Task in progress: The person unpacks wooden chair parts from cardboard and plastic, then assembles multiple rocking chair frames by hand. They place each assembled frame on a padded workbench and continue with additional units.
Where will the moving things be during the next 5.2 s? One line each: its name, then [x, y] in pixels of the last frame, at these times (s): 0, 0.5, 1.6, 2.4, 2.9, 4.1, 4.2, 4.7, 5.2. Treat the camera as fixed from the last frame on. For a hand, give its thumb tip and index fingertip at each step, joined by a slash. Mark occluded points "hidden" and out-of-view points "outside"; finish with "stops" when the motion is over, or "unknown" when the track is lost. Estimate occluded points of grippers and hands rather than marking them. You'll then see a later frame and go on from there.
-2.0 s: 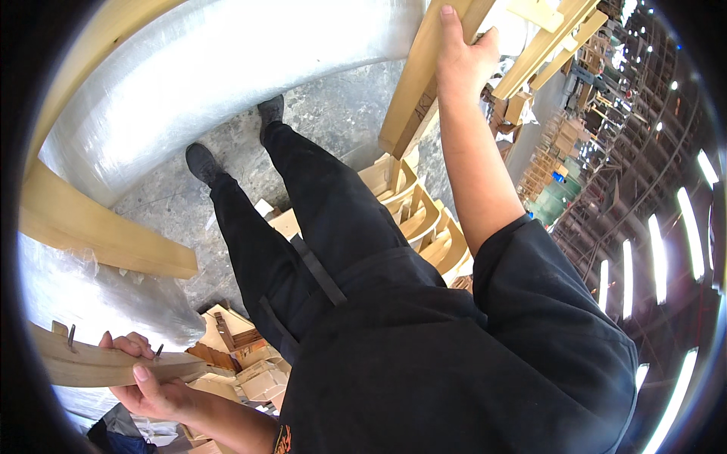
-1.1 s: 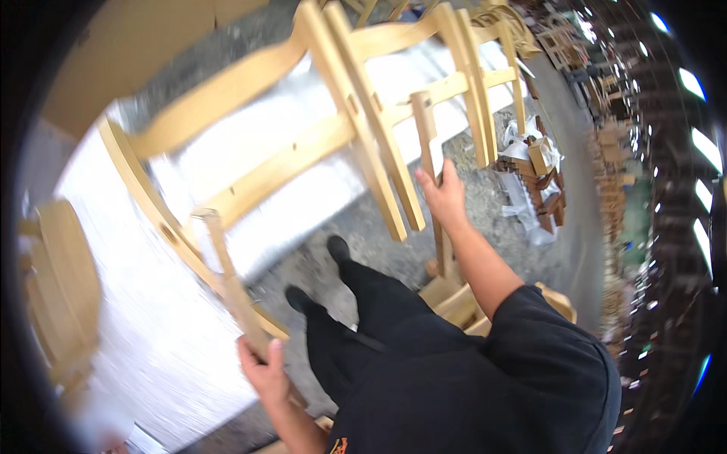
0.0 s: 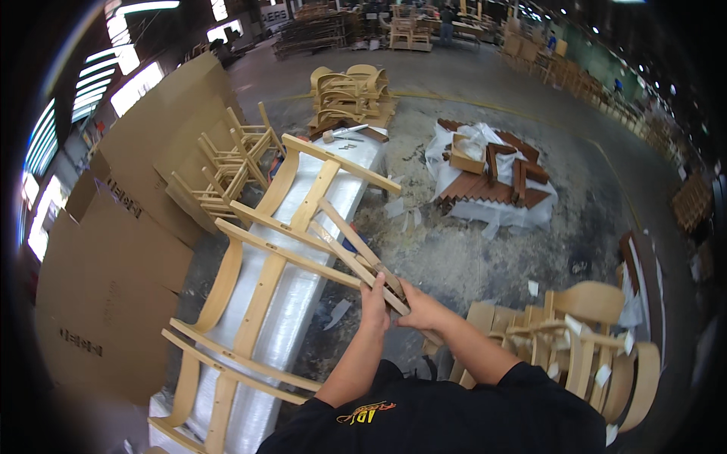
wide light wooden slat with pegs: [366, 276] [378, 172] [337, 160] stops
long light wooden slat: [375, 263] [383, 164] [338, 154] stops
mallet with white handle: [342, 132] [342, 132] [342, 132] [330, 141] stops
dark brown L-shaped wooden piece: [371, 133] [371, 133] [371, 133] [371, 133] [349, 129] [346, 104] [341, 114] [345, 101] [354, 111]
left hand: [381, 274]/[377, 271] [387, 196]/[382, 192] [386, 229]/[386, 237] [399, 231]/[400, 239] [413, 231]/[415, 239] [330, 155]/[328, 158] [324, 152]/[323, 154] [332, 267]/[334, 269] [316, 191]/[316, 194]
right hand: [390, 321]/[397, 278] [399, 200]/[402, 180] [344, 148]/[347, 143] [341, 153]/[341, 150] [348, 138]/[350, 131] [358, 103]/[349, 104] [352, 110]/[342, 113] [350, 103]/[340, 99] [356, 112]/[347, 108]

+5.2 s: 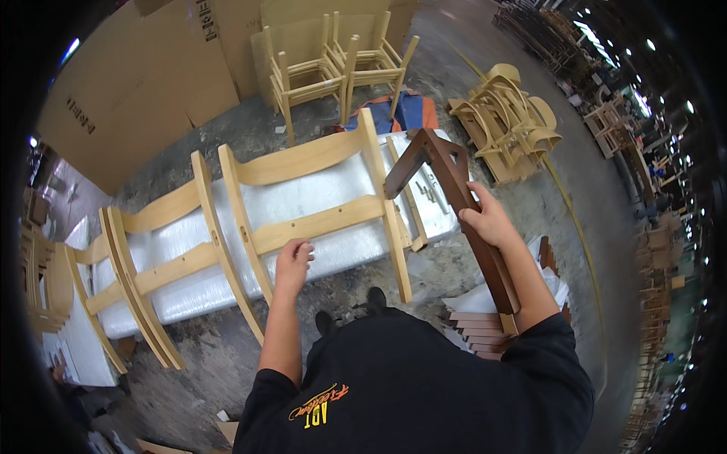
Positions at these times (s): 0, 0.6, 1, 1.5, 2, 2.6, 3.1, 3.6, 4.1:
dark brown L-shaped wooden piece: [463, 204] [452, 198] [435, 208] [448, 205] [446, 201] [448, 215] [448, 210] stops
thin black brush: [440, 179] [440, 179] [440, 179] [448, 182] [521, 184] [459, 189] [415, 194] [410, 191] [407, 193]
left hand: [306, 245]/[309, 242] [412, 142]/[405, 141] [402, 134]/[397, 138] [412, 137]/[407, 144] [415, 131]/[414, 133] [417, 134]/[413, 134] stops
right hand: [461, 211]/[463, 186] [450, 217]/[448, 203] [442, 193]/[449, 191] [460, 197]/[461, 201] [524, 217]/[516, 217] [465, 238]/[464, 238] [431, 201]/[431, 197] [402, 195]/[404, 194] [397, 193]/[401, 190]

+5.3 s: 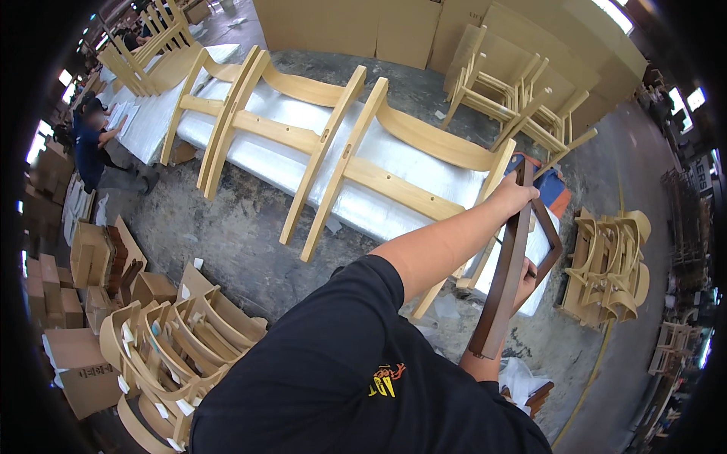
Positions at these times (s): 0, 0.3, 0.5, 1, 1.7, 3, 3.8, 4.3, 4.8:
dark brown L-shaped wooden piece: [513, 244] [504, 262] [497, 261] [327, 172] [330, 147] [280, 160] [277, 164] [280, 156] [295, 140]
thin black brush: [502, 243] [513, 260] [520, 272] [456, 300] [389, 270] [335, 213] [313, 145] [322, 145] [331, 144]
left hand: [539, 192]/[529, 182] [533, 222]/[514, 186] [539, 224]/[522, 177] [340, 120]/[331, 101] [328, 81]/[327, 75] [302, 120]/[308, 101] [296, 122]/[305, 106] [296, 105]/[307, 98] [307, 88]/[318, 87]
right hand: [527, 258]/[520, 258] [522, 261]/[515, 259] [533, 274]/[526, 270] [473, 303]/[468, 302] [401, 265]/[402, 268] [336, 208]/[343, 211] [313, 150]/[324, 149] [319, 143]/[329, 142] [327, 140]/[336, 139]

